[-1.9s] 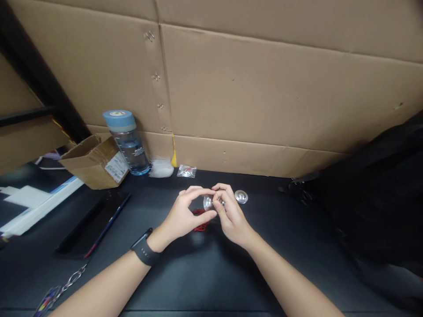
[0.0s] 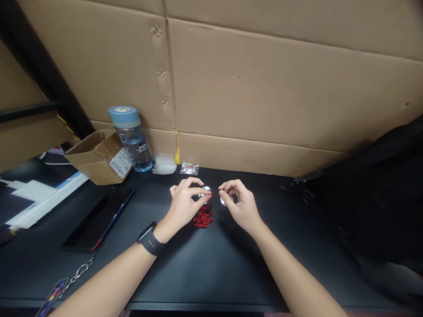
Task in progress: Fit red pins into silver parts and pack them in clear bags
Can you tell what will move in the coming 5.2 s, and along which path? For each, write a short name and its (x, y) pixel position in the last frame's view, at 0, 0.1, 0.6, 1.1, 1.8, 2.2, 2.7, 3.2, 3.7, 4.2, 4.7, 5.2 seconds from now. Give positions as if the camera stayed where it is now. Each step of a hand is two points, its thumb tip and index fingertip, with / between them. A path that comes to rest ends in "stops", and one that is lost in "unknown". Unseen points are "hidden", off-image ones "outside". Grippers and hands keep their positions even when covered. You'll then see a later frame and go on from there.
round silver disc: (206, 192) (202, 190) (208, 190) (214, 195) (214, 197) (224, 191) (230, 185) (234, 184) (227, 188) (221, 193) (219, 196) (209, 192)
round silver disc: (223, 201) (223, 201) (222, 199) (218, 195) (217, 197) (227, 192) (233, 185) (237, 184) (229, 189) (222, 193) (220, 196) (211, 192)
small clear plastic bag: hidden hidden hidden hidden hidden hidden (164, 167) (186, 166) (216, 192) (212, 183) (210, 185) (207, 185)
small red pin: (210, 194) (204, 190) (204, 190) hidden hidden (218, 190) (225, 185) (229, 183) (223, 185) hidden hidden hidden
left hand: (209, 194)/(211, 195) (205, 191)/(207, 191) (206, 191)/(207, 192) (212, 192)/(212, 195) (213, 197)/(213, 199) (183, 180)/(182, 176) (162, 172)/(164, 173) (184, 175)/(186, 175) (210, 196)/(212, 193) (210, 201)/(213, 196) (207, 204)/(214, 199) (209, 205)/(215, 202)
right hand: (223, 194)/(226, 191) (225, 197)/(224, 192) (226, 198)/(225, 203) (220, 192)/(220, 195) (217, 202)/(213, 186) (224, 195)/(222, 180) (231, 190)/(229, 177) (234, 190)/(233, 178) (226, 193)/(228, 184) (217, 199)/(223, 193) (220, 200)/(220, 196) (217, 194)/(216, 195)

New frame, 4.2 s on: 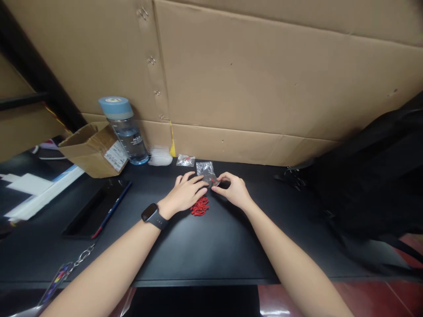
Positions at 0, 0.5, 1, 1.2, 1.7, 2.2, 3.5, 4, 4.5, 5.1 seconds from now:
round silver disc: (216, 182) (215, 185) (205, 182) (209, 177) (210, 176) (209, 175) (209, 180) hidden hidden hidden
round silver disc: (217, 182) (216, 185) (207, 182) (210, 177) (211, 176) (210, 175) (211, 180) hidden hidden hidden
round silver disc: hidden hidden hidden hidden hidden hidden hidden (239, 183) (238, 183) (233, 176)
small clear plastic bag: (206, 172) (206, 174) (203, 175) (206, 176) (208, 180) (209, 180) (207, 180) (198, 161) (202, 162) (202, 162)
small red pin: hidden hidden hidden hidden hidden hidden hidden hidden (201, 196) (202, 181)
left hand: (205, 190)/(209, 185) (203, 193)/(210, 189) (205, 194)/(211, 191) (206, 194)/(210, 193) (208, 193)/(210, 198) (202, 182)/(203, 182) (200, 181)/(200, 177) (191, 181)/(194, 182) (200, 196)/(202, 197) (200, 183)/(203, 183)
right hand: (213, 188)/(218, 182) (215, 189)/(215, 186) (213, 184)/(211, 185) (212, 179)/(213, 180) (214, 177)/(214, 173) (219, 181)/(217, 181) (214, 185)/(210, 184) (211, 173)/(204, 166) (241, 189)/(237, 180) (235, 183)/(233, 174)

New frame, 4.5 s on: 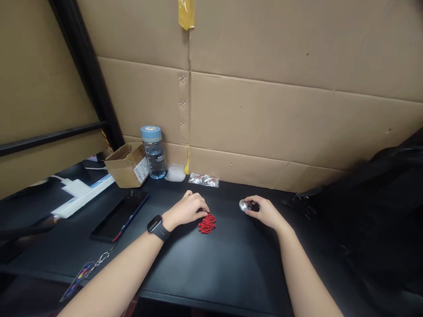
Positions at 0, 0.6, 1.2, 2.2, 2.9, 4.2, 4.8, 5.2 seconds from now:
round silver disc: (245, 205) (240, 197) (218, 205) (221, 206) (226, 211) (230, 214) stops
round silver disc: hidden hidden (244, 201) (244, 201) hidden (245, 206) (220, 208) (220, 211)
small red pin: (209, 214) (212, 199) hidden (218, 208) hidden (229, 215) (229, 215) hidden
small red pin: hidden hidden hidden hidden (206, 213) (213, 203) (217, 208) (217, 211)
left hand: (208, 214)/(210, 215) (210, 200)/(212, 201) (216, 203)/(217, 208) (216, 204)/(218, 205) (206, 208)/(209, 206) (211, 202)/(211, 203) (217, 207)/(218, 210) (216, 210)/(217, 212)
right hand: (247, 211)/(244, 202) (242, 205)/(240, 195) (220, 216)/(221, 202) (224, 208)/(221, 210) (229, 211)/(229, 212) (251, 213)/(246, 204) (217, 219)/(223, 207) (217, 221)/(224, 214)

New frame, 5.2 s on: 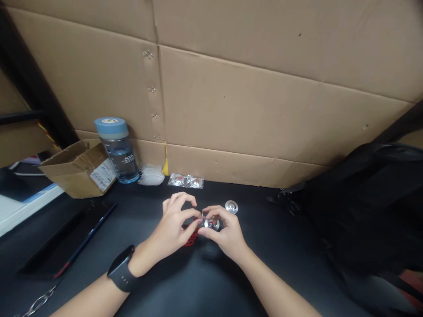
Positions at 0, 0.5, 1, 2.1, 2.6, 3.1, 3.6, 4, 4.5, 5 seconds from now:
round silver disc: (213, 224) (213, 224) (213, 224) (208, 220) (206, 217) (204, 218) (211, 213) (217, 216) (221, 210) (225, 208)
round silver disc: (202, 220) (202, 220) (201, 226) (199, 216) (203, 217) (202, 218) (209, 213) (215, 215) (219, 209) (222, 207)
small clear plastic bag: hidden hidden hidden hidden hidden hidden hidden (150, 176) (154, 170) (204, 209)
small red pin: hidden hidden hidden (211, 216) (210, 213) (213, 212) (217, 212) (221, 211) (225, 211) (231, 211)
left hand: (197, 218)/(199, 220) (198, 219)/(200, 222) (195, 212)/(198, 209) (198, 212)/(197, 216) (201, 217)/(201, 220) (201, 220)/(201, 221) (161, 195)/(161, 191) (150, 192)/(153, 187) (155, 181)/(157, 180) (201, 213)/(200, 214)
right hand: (199, 233)/(207, 222) (199, 235)/(206, 223) (206, 220)/(204, 224) (214, 218)/(212, 219) (208, 216)/(208, 217) (208, 218)/(203, 209) (211, 223)/(208, 207) (219, 222)/(211, 210) (224, 219)/(217, 204) (227, 216)/(224, 211)

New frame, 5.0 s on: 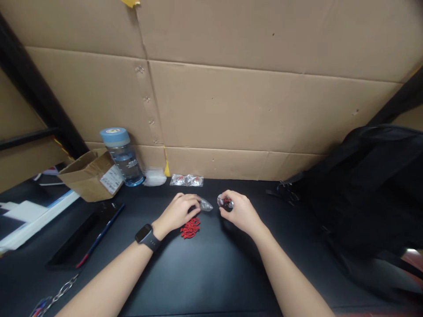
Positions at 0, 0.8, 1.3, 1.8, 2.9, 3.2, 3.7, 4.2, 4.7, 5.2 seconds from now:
round silver disc: (222, 201) (220, 214) (212, 210) (209, 201) (209, 203) (209, 205) hidden hidden hidden hidden
round silver disc: (220, 201) (218, 214) (210, 210) (208, 201) (208, 203) (207, 205) hidden hidden hidden hidden
small clear plastic bag: (204, 204) (207, 200) (206, 201) (205, 204) (207, 202) (207, 203) (207, 201) (202, 204) (209, 185) (209, 182)
small red pin: (229, 203) (224, 211) hidden hidden hidden hidden hidden hidden hidden hidden
left hand: (201, 208)/(200, 209) (207, 220)/(213, 216) (207, 225)/(214, 219) (208, 227)/(214, 221) (200, 205)/(198, 209) (199, 202)/(197, 203) (199, 205)/(203, 195) (198, 203)/(200, 194) (186, 198)/(189, 199) (194, 217)/(196, 218)
right hand: (225, 208)/(222, 204) (220, 218)/(220, 214) (214, 216)/(214, 211) (213, 204)/(212, 200) (217, 207)/(219, 208) (218, 203)/(212, 197) (213, 204)/(210, 195) (210, 209)/(206, 207) (212, 193)/(209, 188) (229, 205)/(225, 195)

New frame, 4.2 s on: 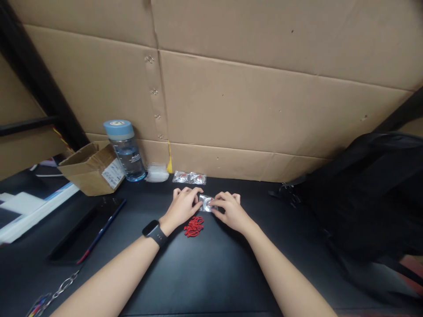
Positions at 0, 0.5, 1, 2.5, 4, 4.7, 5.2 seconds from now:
round silver disc: hidden hidden (232, 200) (202, 201) (216, 207) (217, 211) (217, 211)
round silver disc: hidden hidden hidden (232, 199) hidden (229, 196) (204, 202)
small clear plastic bag: (206, 203) (212, 184) stops
small red pin: hidden hidden (195, 217) (199, 200) (218, 207) stops
small red pin: hidden hidden hidden hidden (196, 219) (198, 207) (201, 201)
left hand: (201, 202)/(204, 193) (190, 196)/(192, 197) (197, 216)/(199, 218) (200, 200)/(203, 202) (197, 219)/(195, 219) (199, 207)/(197, 210) (200, 202)/(201, 199)
right hand: (213, 209)/(209, 206) (215, 193)/(212, 187) (232, 205)/(228, 194) (202, 211)/(207, 194) (222, 201)/(223, 206) (229, 201)/(226, 195) (205, 211)/(206, 199)

